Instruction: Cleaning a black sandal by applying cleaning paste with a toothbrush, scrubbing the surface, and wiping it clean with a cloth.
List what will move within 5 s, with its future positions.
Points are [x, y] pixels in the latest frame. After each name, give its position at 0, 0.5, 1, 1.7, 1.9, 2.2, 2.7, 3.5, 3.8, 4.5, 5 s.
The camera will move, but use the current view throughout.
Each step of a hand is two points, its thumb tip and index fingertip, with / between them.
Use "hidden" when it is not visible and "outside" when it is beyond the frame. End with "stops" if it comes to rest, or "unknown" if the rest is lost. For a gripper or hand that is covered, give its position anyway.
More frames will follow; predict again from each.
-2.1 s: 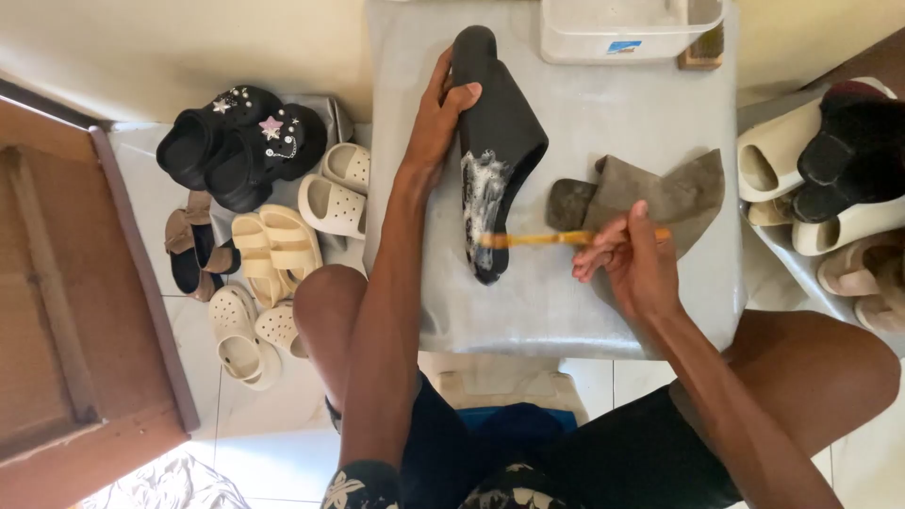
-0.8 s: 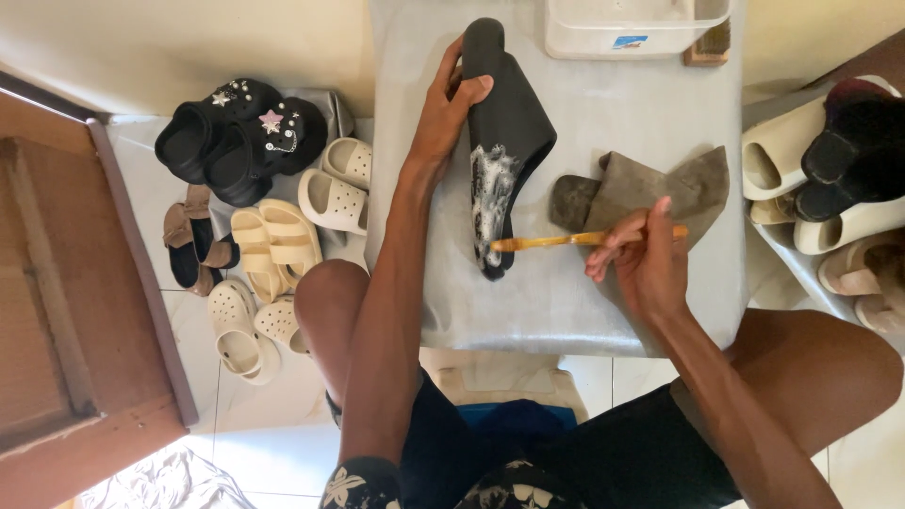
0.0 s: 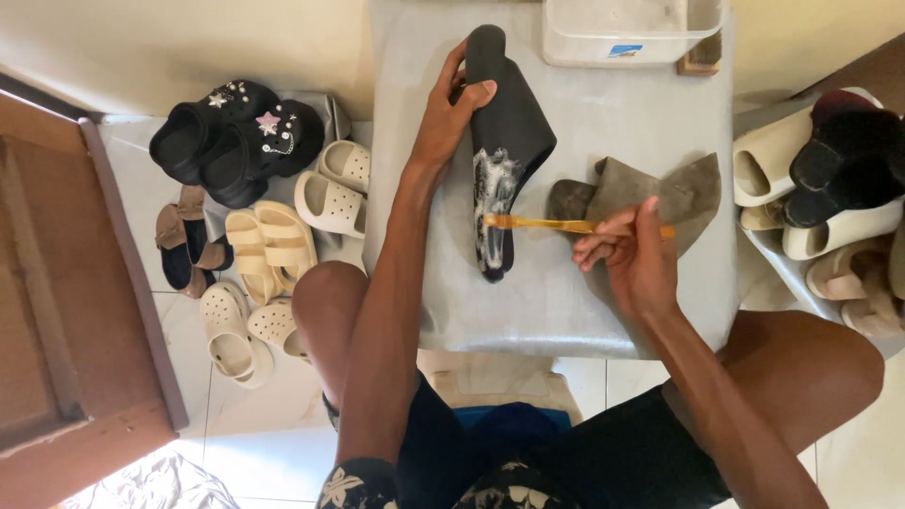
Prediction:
orange toothbrush: [580, 226] [580, 229] [585, 249] [576, 265] [579, 267] [588, 264] [592, 259] [599, 259] [601, 241] [594, 248] [588, 257]
right hand: [653, 203]/[597, 234] [652, 206]/[599, 238] [650, 216]/[598, 261] [627, 244]/[581, 278] [632, 245]/[584, 283] [646, 244]/[595, 276] [659, 249]/[598, 277] [670, 220]/[608, 272] [674, 210]/[611, 262] [666, 213]/[604, 259] [655, 231]/[593, 274]

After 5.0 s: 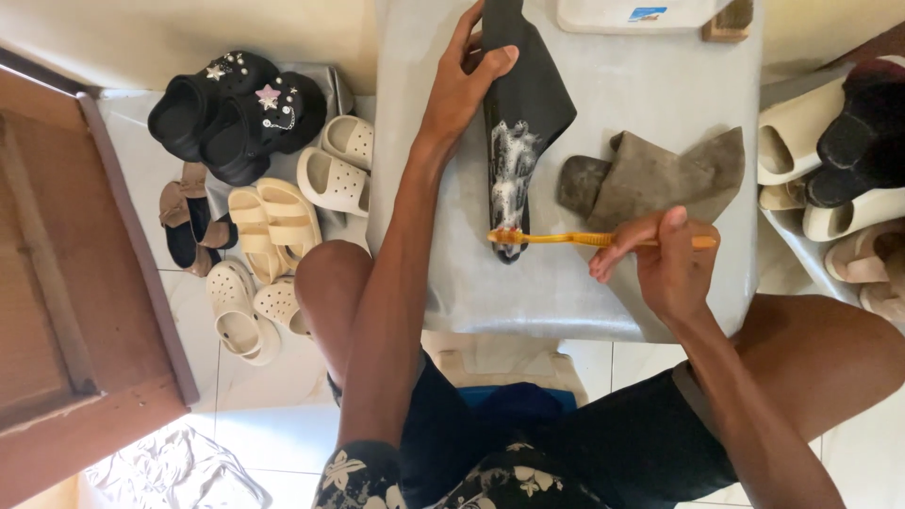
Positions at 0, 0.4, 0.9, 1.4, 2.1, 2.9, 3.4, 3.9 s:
orange toothbrush: [602, 239] [602, 258] [603, 239] [606, 281] [621, 272] [635, 238] [626, 239] [632, 246]
left hand: [509, 53]/[497, 0] [511, 52]/[498, 1] [520, 57]/outside [529, 55]/outside stops
right hand: [677, 212]/[607, 257] [678, 246]/[605, 273] [674, 223]/[606, 255] [649, 261]/[604, 291] [686, 251]/[619, 283] [714, 219]/[638, 254] [704, 218]/[632, 255] [714, 214]/[639, 259]

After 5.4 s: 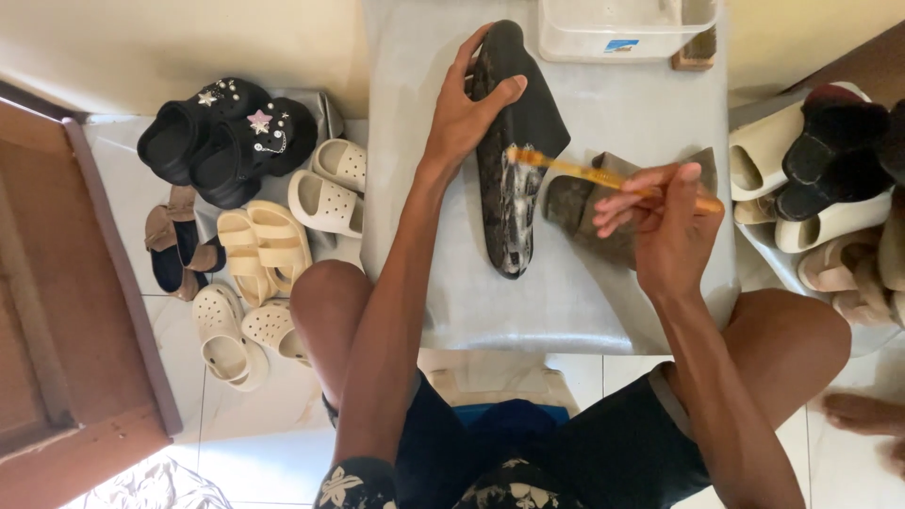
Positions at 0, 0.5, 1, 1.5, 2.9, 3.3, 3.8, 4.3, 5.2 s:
orange toothbrush: [615, 180] [603, 185] [602, 201] [602, 210] [645, 222] [643, 191] [628, 207] [637, 200] [639, 206]
left hand: [520, 80]/[495, 26] [519, 76]/[493, 25] [518, 76]/[494, 26] [517, 77]/[494, 26] [549, 90]/[500, 9] [542, 91]/[497, 12] [537, 91]/[487, 13] [541, 101]/[489, 26] [533, 100]/[498, 30]
right hand: [690, 172]/[623, 191] [672, 164]/[609, 191] [669, 165]/[615, 208] [663, 172]/[613, 218] [729, 192]/[647, 241] [731, 160]/[653, 206] [700, 154]/[646, 213] [714, 173]/[643, 203] [707, 174]/[636, 210]

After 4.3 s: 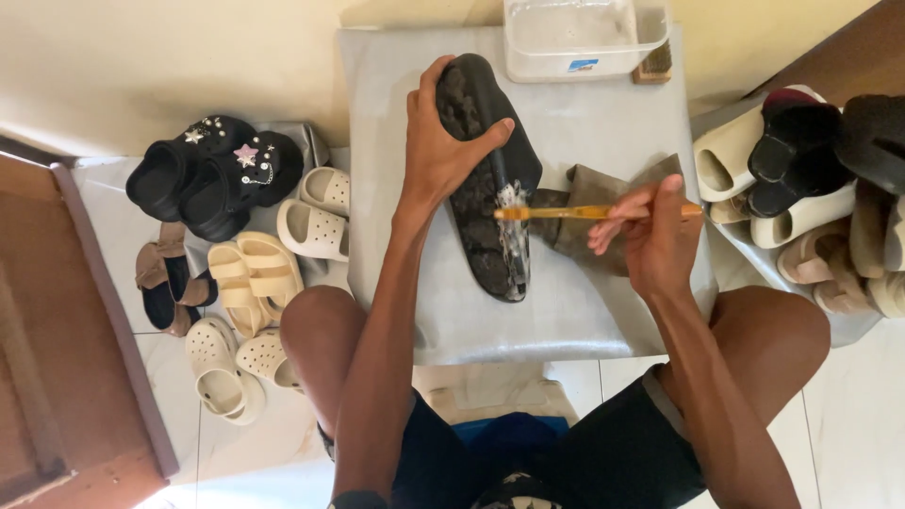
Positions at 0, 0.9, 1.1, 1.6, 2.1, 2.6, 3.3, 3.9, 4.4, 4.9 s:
orange toothbrush: [598, 212] [604, 218] [611, 248] [680, 38] [657, 31] [650, 45] stops
grey-brown cloth: [600, 213] [600, 213] [600, 213] [600, 213] [600, 213] [600, 213] [568, 194] [554, 213] [557, 232] [556, 237]
left hand: [507, 125]/[455, 60] [500, 125]/[464, 63] [495, 120]/[458, 65] [487, 121]/[457, 72] [486, 124]/[460, 73] [487, 123]/[457, 80] [508, 133]/[460, 66] [497, 129]/[438, 74] [495, 128]/[435, 76] [490, 127]/[426, 79]
right hand: [672, 182]/[611, 214] [665, 184]/[605, 220] [653, 186]/[615, 249] [689, 25]/[683, 20] [653, 25]/[670, 28] [666, 68]/[679, 72] [588, 182]/[576, 146] [497, 236]/[483, 209] [513, 294]/[500, 271] [521, 315]/[508, 291]

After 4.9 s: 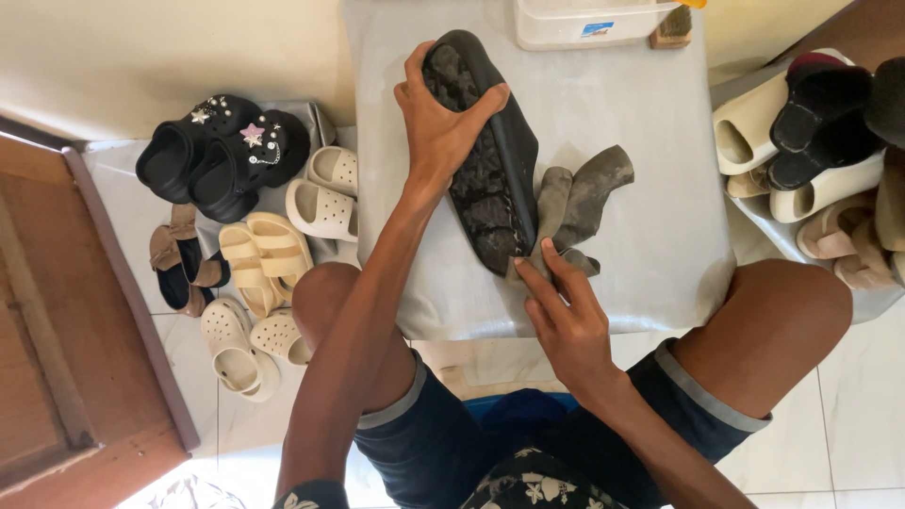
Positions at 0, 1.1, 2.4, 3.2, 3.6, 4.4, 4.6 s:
grey-brown cloth: [571, 209] [555, 171] [557, 173] [557, 218] [558, 223] [562, 229] [567, 226]
right hand: [535, 289]/[522, 264] [529, 163]/[543, 129] [504, 200]/[486, 173] [518, 284]/[509, 272] [519, 289]/[517, 290] [529, 295]/[533, 262] [581, 290]/[563, 262]

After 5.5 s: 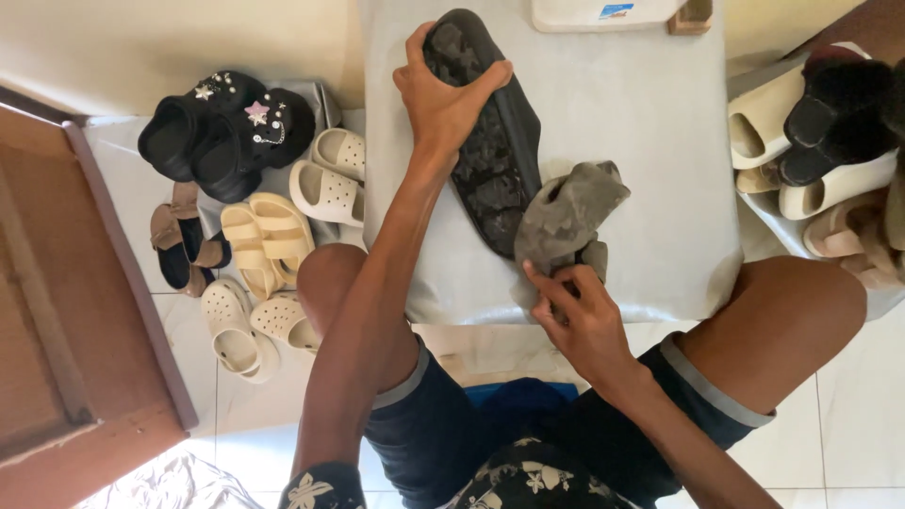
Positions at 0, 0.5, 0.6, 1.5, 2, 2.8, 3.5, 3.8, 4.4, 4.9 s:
black slide sandal: [492, 137] [489, 136] [485, 136] [500, 117] [507, 125] [532, 130] [545, 115] [539, 108] [541, 137] [521, 86]
grey-brown cloth: [568, 219] [582, 211] [595, 207] [647, 202] [642, 156] [639, 173] stops
left hand: [503, 71]/[437, 25] [497, 67]/[427, 31] [490, 67]/[425, 32] [482, 55]/outside [485, 69]/[474, 6] [523, 133]/[497, 55] [519, 50]/[507, 40] [509, 47]/[488, 23] [500, 128]/[514, 53] [481, 87]/[443, 30]
right hand: [537, 296]/[530, 266] [591, 272]/[574, 253] [628, 260]/[607, 249] [752, 199]/[726, 163] [613, 150]/[615, 124] [560, 117]/[568, 88] [583, 61]/[573, 46] [573, 44]/[561, 24] [548, 118]/[541, 62] [608, 141]/[622, 83]

